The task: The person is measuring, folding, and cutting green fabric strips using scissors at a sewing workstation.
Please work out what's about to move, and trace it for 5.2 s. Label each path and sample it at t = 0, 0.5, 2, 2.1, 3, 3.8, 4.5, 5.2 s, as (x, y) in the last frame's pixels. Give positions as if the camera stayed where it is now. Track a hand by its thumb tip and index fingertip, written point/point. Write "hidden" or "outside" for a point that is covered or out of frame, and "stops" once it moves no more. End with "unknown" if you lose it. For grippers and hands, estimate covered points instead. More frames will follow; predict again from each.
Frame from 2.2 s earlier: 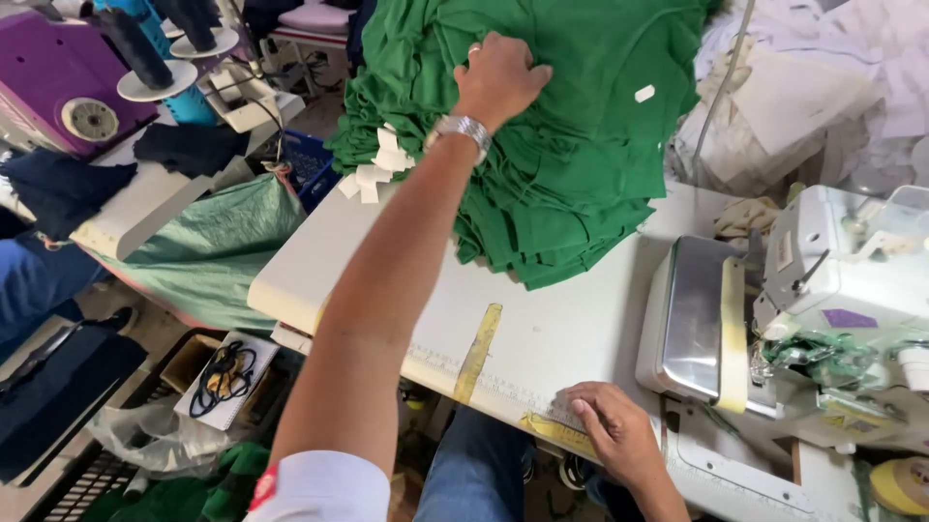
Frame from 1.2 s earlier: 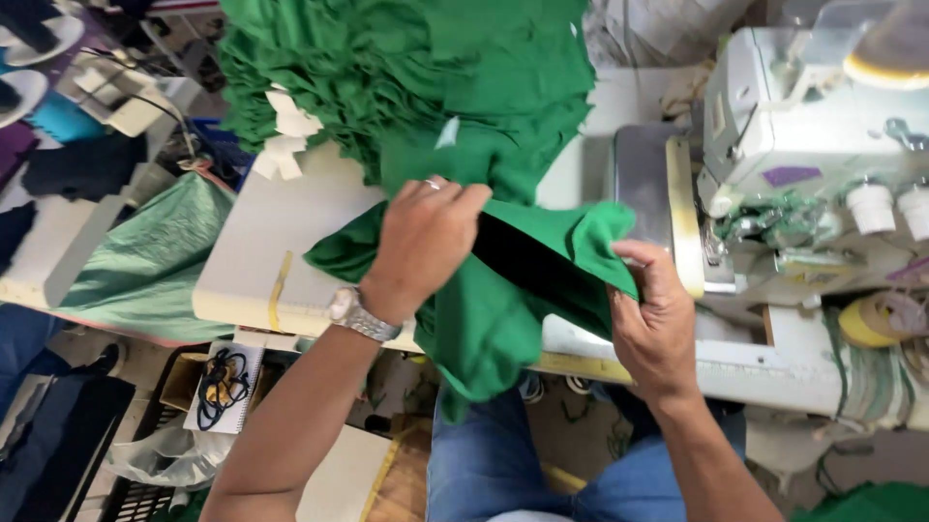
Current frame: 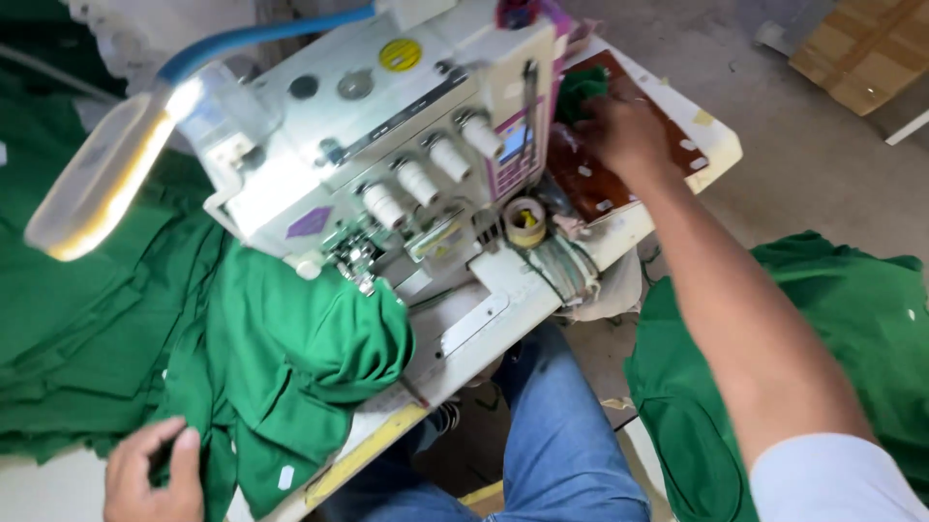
green T-shirt: (290, 362) (290, 362) (290, 362) (290, 362) (290, 362) (355, 356) (297, 376) (235, 367)
green collar band loop: (581, 94) (657, 193) (470, 485) (456, 469) (376, 361) (424, 352) (416, 350) (404, 348)
left hand: (185, 428)/(180, 421) (290, 492)/(314, 468) (414, 478)/(417, 480) (405, 487)/(388, 484) (343, 330)/(330, 324) (337, 269)/(327, 279) (258, 325)/(265, 293) (386, 385)/(424, 361)
right hand: (577, 125)/(580, 122) (707, 170)/(663, 173) (492, 446)/(471, 420) (500, 510)/(484, 430) (435, 317)/(435, 328) (434, 325)/(454, 323) (332, 383)/(368, 358) (478, 389)/(450, 389)

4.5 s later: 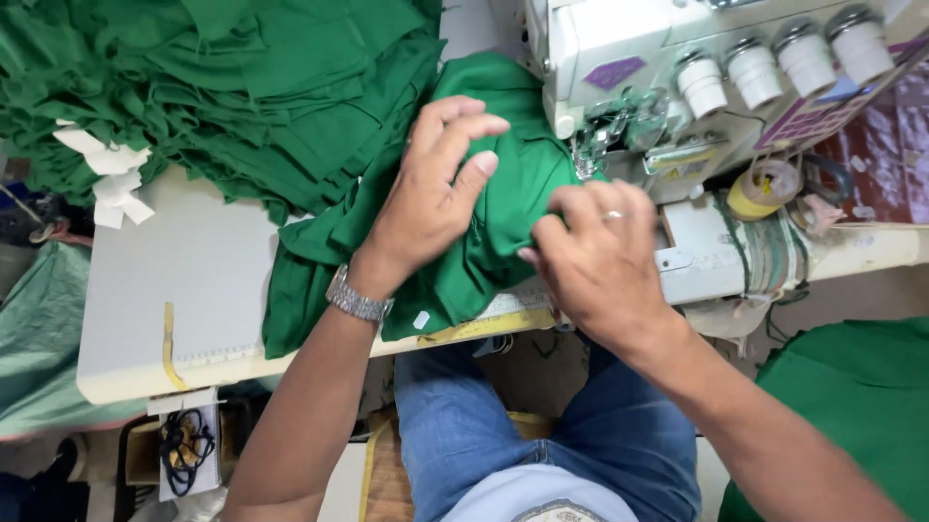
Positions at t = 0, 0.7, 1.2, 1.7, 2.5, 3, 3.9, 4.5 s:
green T-shirt: (479, 225) (459, 184) (455, 191) (406, 197) (458, 274) (406, 171) (511, 235) (517, 233)
green collar band loop: (601, 255) (623, 242) (629, 243) (628, 356) (587, 305) hidden hidden hidden
left hand: (488, 156)/(503, 128) (594, 268)/(657, 261) (572, 297)/(553, 303) (567, 312)/(586, 291) (552, 473)/(553, 427) (507, 416)/(468, 417) (494, 261)/(442, 261) (544, 221)/(504, 218)
right hand: (513, 245)/(554, 239) (669, 318)/(640, 304) (608, 314)/(608, 307) (686, 519)/(629, 509) (579, 474)/(589, 468) (459, 310)/(455, 258) (611, 330)/(596, 322) (591, 253)/(579, 255)

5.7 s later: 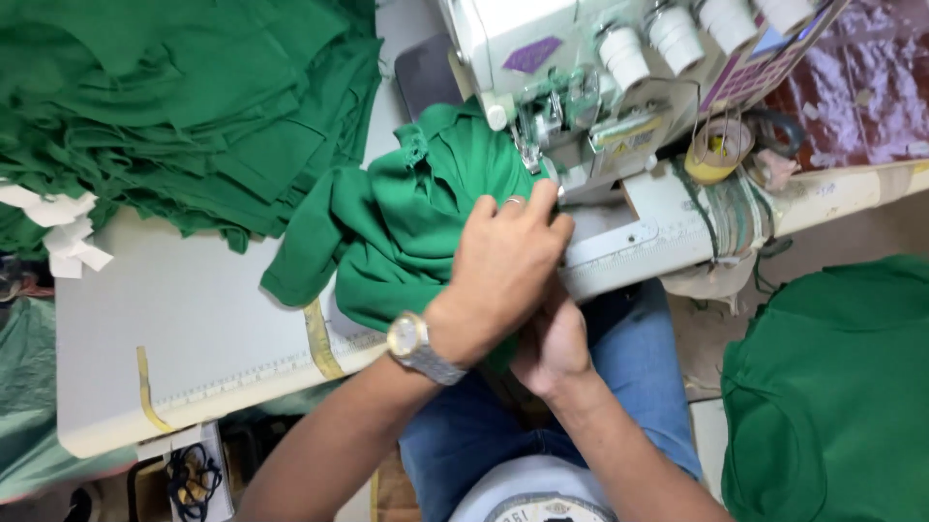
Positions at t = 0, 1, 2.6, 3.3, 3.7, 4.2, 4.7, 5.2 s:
green T-shirt: (414, 218) (370, 236) (438, 248) (477, 249) (399, 188) (448, 180) (472, 190) (440, 181)
left hand: (554, 238)/(552, 240) (274, 309)/(275, 288) (388, 189)/(300, 207) (454, 327)/(423, 262) (210, 233)/(229, 237) (479, 272)/(480, 270) (455, 208)/(453, 205) (545, 277)/(537, 241)
right hand: (563, 288)/(534, 254) (413, 342)/(428, 335) (557, 250)/(544, 244) (559, 268)/(543, 267) (572, 261)/(563, 256) (563, 257)/(557, 255) (567, 260)/(560, 274) (573, 260)/(557, 262)

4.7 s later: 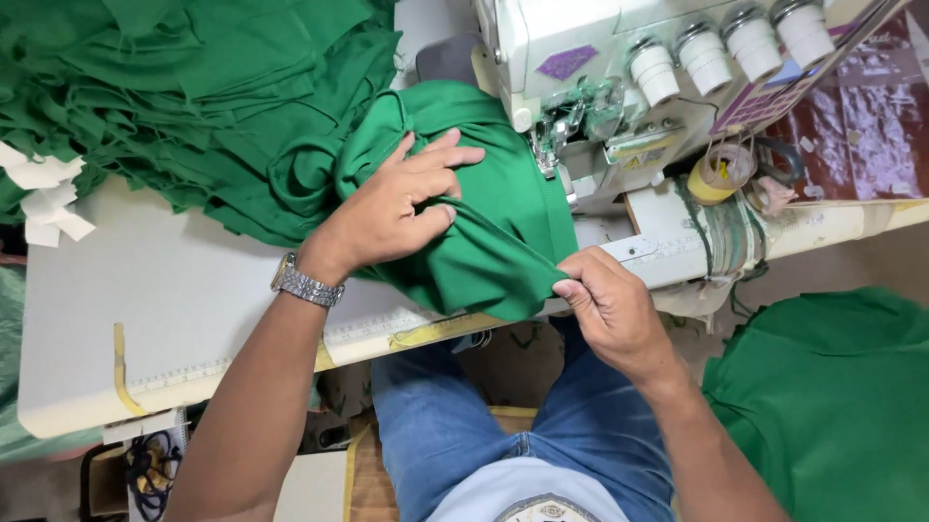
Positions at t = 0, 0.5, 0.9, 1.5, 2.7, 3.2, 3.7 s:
green T-shirt: (472, 196) (439, 183) (432, 162) (409, 160) (783, 374) outside outside
left hand: (453, 212)/(450, 209) (539, 291)/(535, 254) (487, 220)/(498, 214) (476, 209)/(526, 176) (744, 374)/(784, 316) outside (596, 300)/(602, 286)
right hand: (562, 274)/(553, 288) (569, 275)/(552, 276) (576, 273)/(555, 267) (569, 223)/(558, 217) (807, 515)/(808, 492) unknown

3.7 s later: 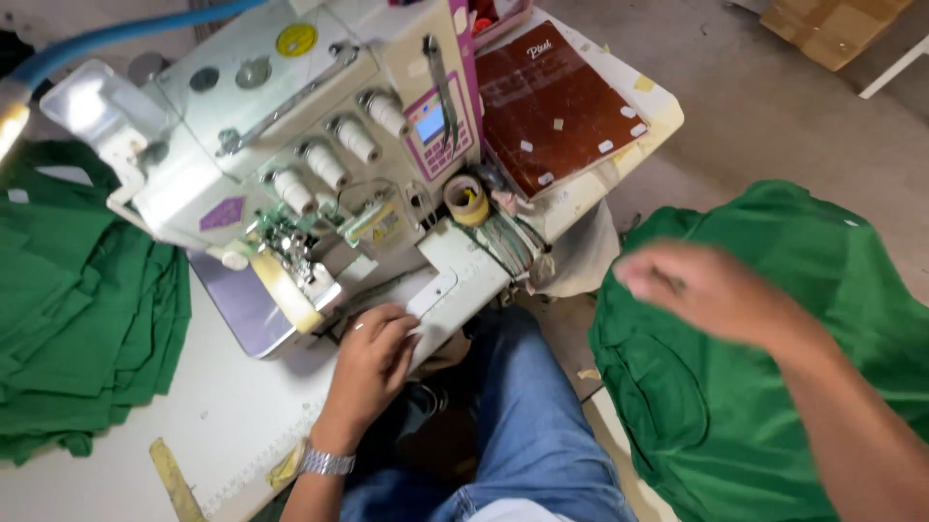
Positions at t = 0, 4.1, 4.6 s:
left hand: (415, 335)/(416, 322) outside outside
right hand: (635, 281)/(621, 278) (433, 210)/(456, 217) (429, 265)/(458, 265)

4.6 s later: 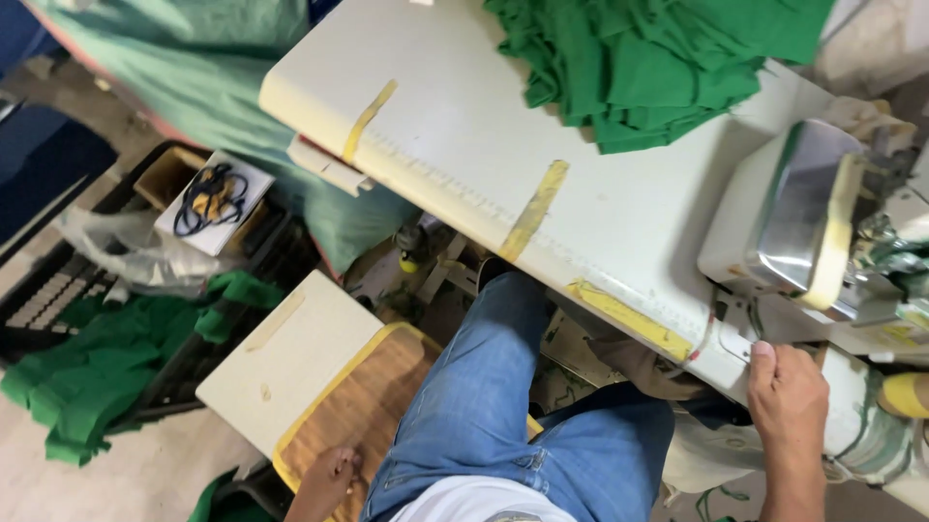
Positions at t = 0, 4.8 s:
left hand: (350, 458)/(359, 467) outside

